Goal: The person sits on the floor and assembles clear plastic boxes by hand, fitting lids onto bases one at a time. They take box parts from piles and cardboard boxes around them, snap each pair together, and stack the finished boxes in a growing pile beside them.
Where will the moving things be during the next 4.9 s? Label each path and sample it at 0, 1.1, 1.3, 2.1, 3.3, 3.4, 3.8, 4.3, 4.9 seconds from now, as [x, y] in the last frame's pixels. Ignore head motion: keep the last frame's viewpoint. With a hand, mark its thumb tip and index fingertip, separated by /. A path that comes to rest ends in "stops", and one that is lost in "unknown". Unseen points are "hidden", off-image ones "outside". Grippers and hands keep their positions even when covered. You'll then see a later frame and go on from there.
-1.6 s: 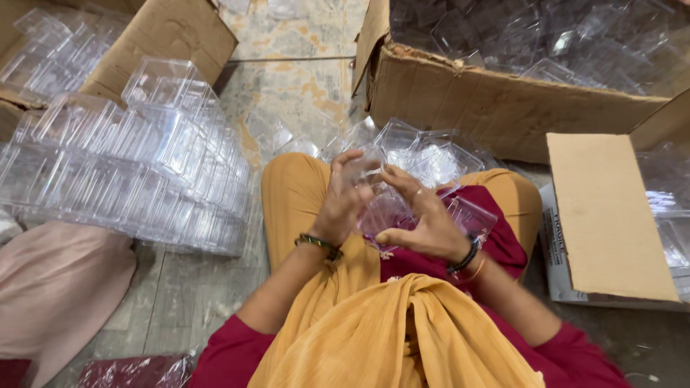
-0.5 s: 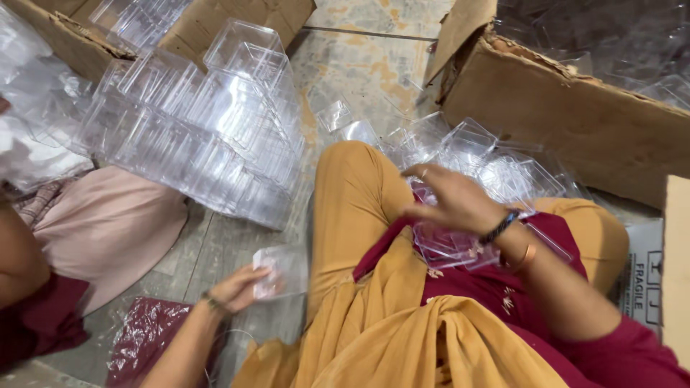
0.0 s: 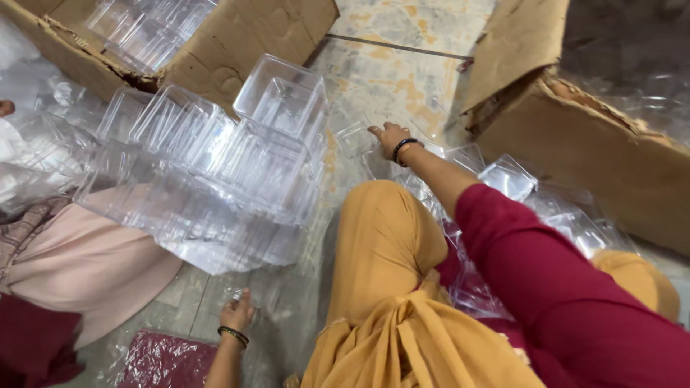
clear plastic box: [237, 289] hidden hidden [267, 277] stops
clear plastic box base: [356, 140] [388, 155] [390, 157] [544, 299] [290, 322] [266, 315] [252, 295] [261, 287] [261, 287]
clear plastic box lid: hidden [435, 118] [418, 113] [512, 261] hidden hidden hidden hidden hidden
left hand: [249, 278]/[250, 291] [382, 153]/[390, 147] [375, 146]/[390, 139] [481, 290]/[489, 214] [274, 301]/[281, 293] [254, 296]/[257, 294] [240, 264]/[254, 269] [269, 297]/[291, 306] [383, 173]/[369, 132]
right hand: [381, 144]/[365, 127] [408, 134]/[429, 91] [398, 126]/[414, 90] [493, 295]/[533, 243] [490, 306]/[509, 262] [496, 303]/[514, 259] [509, 296]/[523, 259] [495, 228]/[504, 197] [491, 242]/[501, 223]

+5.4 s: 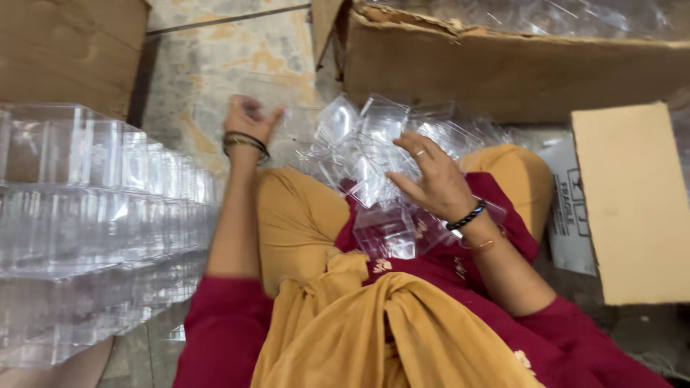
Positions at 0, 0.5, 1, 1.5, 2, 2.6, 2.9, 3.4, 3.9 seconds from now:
clear plastic box base: [270, 102] [450, 238] [374, 220] [388, 217] [392, 212] [378, 225] [393, 253] [397, 257] [187, 339]
clear plastic box lid: hidden [485, 213] [452, 229] [428, 217] [415, 191] [396, 199] [406, 215] hidden hidden
left hand: [284, 110]/[256, 106] [464, 241]/[465, 220] [358, 208]/[357, 202] [370, 194]/[369, 164] [389, 216]/[362, 136] [368, 204]/[354, 146] [373, 222]/[353, 155] [395, 244]/[353, 183] [191, 327]/[189, 321]
right hand: [386, 178]/[396, 141] [469, 220]/[484, 195] [436, 267]/[462, 224] [401, 240]/[431, 190] [397, 229]/[418, 170] [393, 256]/[399, 180] [407, 259]/[404, 198] [416, 226]/[404, 187] [389, 251]/[377, 218]

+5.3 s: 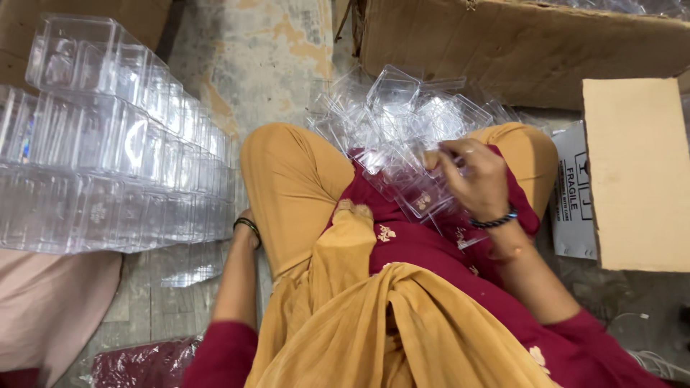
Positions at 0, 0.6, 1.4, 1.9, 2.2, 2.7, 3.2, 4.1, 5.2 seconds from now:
clear plastic box base: hidden [298, 201] [357, 171] [352, 177] [373, 179] [375, 192] [378, 194] [364, 189] [148, 277]
clear plastic box lid: [431, 172] [399, 182] [474, 146] [399, 170] [402, 177] [391, 182] [401, 188] hidden hidden
left hand: [266, 196]/[275, 201] [269, 201]/[282, 157] [326, 155]/[355, 129] [356, 182]/[347, 117] [380, 211]/[365, 134] [350, 156]/[366, 135] [389, 220]/[357, 137] [369, 176]/[342, 144] [261, 268]/[254, 272]
right hand: [442, 156]/[443, 150] [387, 177]/[395, 159] [465, 148]/[473, 122] [385, 192]/[399, 131] [385, 218]/[400, 154] [391, 228]/[383, 167] [396, 220]/[392, 164] [375, 206]/[385, 163] [394, 194]/[395, 166]

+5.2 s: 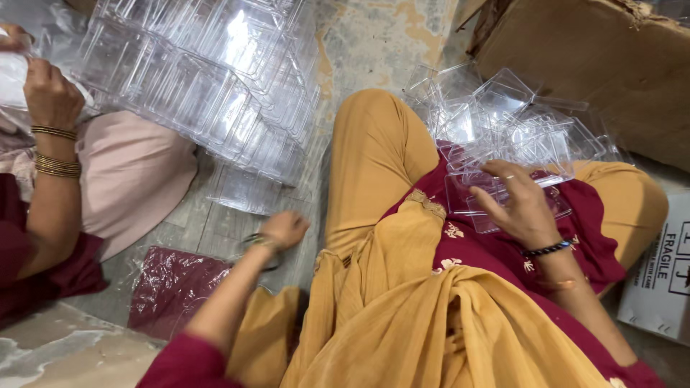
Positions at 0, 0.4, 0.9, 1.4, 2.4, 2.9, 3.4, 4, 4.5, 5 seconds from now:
clear plastic box base: hidden hidden [357, 97] [448, 70] [434, 92] [461, 148] [475, 159] [482, 173] [469, 168] [468, 180]
clear plastic box lid: hidden hidden hidden hidden [576, 238] [494, 167] [501, 179] [509, 186] [491, 174] hidden
left hand: [306, 223]/[297, 226] [352, 163]/[350, 149] [357, 119]/[360, 113] [433, 71]/[433, 70] [424, 97]/[421, 90] [443, 149]/[468, 101] [472, 198]/[488, 113] [472, 208]/[487, 133] [460, 125]/[474, 120] [464, 184]/[446, 142]
right hand: [470, 193]/[481, 166] [451, 185]/[457, 162] [429, 192]/[434, 171] [498, 153]/[532, 123] [551, 249]/[593, 222] [452, 191]/[507, 134] [465, 214]/[516, 155] [476, 227]/[525, 168] [470, 212]/[487, 162] [460, 222]/[482, 178]

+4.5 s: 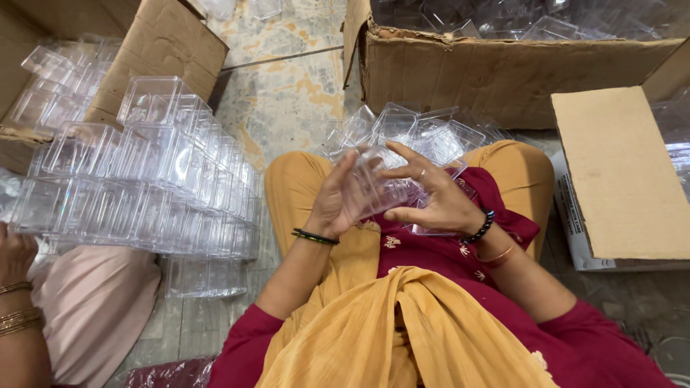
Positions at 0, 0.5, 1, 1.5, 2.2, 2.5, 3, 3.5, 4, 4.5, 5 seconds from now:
clear plastic box base: [372, 185] [379, 196] [158, 309] [181, 277] stops
clear plastic box base: hidden hidden hidden hidden hidden [385, 192] [388, 189] [385, 179] [372, 168] [381, 176] [390, 176]
clear plastic box lid: hidden hidden hidden [448, 175] [413, 202] [485, 191] [475, 194] [418, 182] [406, 182] [400, 185] [413, 183]
left hand: [351, 155]/[367, 148] [382, 200]/[360, 172] [154, 314]/[145, 306] [182, 315]/[117, 315] [231, 297]/[194, 284] [362, 196]/[352, 178] [390, 181]/[379, 167] [371, 155]/[391, 145] [381, 191]/[372, 133] [380, 184]/[370, 140] [404, 192]/[379, 137]
right hand: [392, 220]/[384, 175] [390, 231]/[387, 189] [399, 207]/[391, 173] [458, 177]/[464, 157] [404, 208]/[408, 202] [502, 191]/[503, 184] [472, 220]/[489, 181] [409, 200]/[421, 152] [392, 210]/[408, 163] [388, 225]/[394, 163] [408, 208]/[407, 164]

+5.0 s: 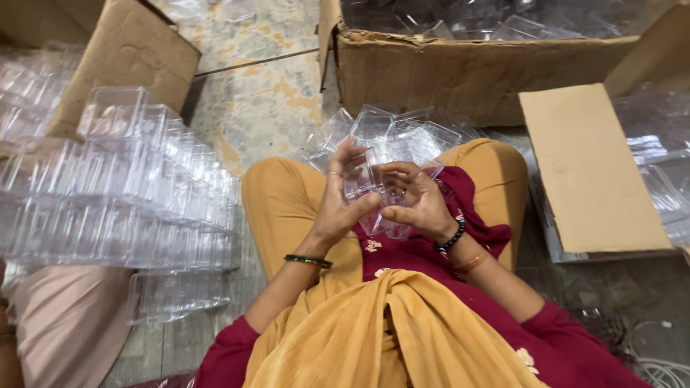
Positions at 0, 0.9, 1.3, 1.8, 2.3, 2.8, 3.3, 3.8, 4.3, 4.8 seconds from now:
clear plastic box base: [364, 183] [331, 210] [115, 307] [125, 298] stops
clear plastic box base: hidden hidden hidden [427, 183] [353, 194] [303, 195] [319, 195] [334, 184] [322, 175] [317, 180]
clear plastic box lid: hidden hidden hidden hidden hidden [360, 170] [386, 183] [367, 175] [361, 190] [370, 178]
left hand: [379, 198]/[353, 143] [318, 227]/[302, 204] [114, 329]/[119, 323] [96, 328]/[87, 329] [364, 201]/[338, 161] [260, 178]/[286, 165] [293, 175]/[312, 167] [301, 170]/[327, 149] [322, 201]/[315, 149] [318, 196]/[311, 146]
right hand: [385, 214]/[382, 169] [362, 214]/[358, 185] [348, 209]/[342, 188] [421, 190]/[430, 181] [374, 211]/[375, 206] [346, 198]/[352, 160] [392, 177]/[391, 160] [354, 201]/[363, 164] [352, 218]/[357, 168] [356, 211]/[364, 162]

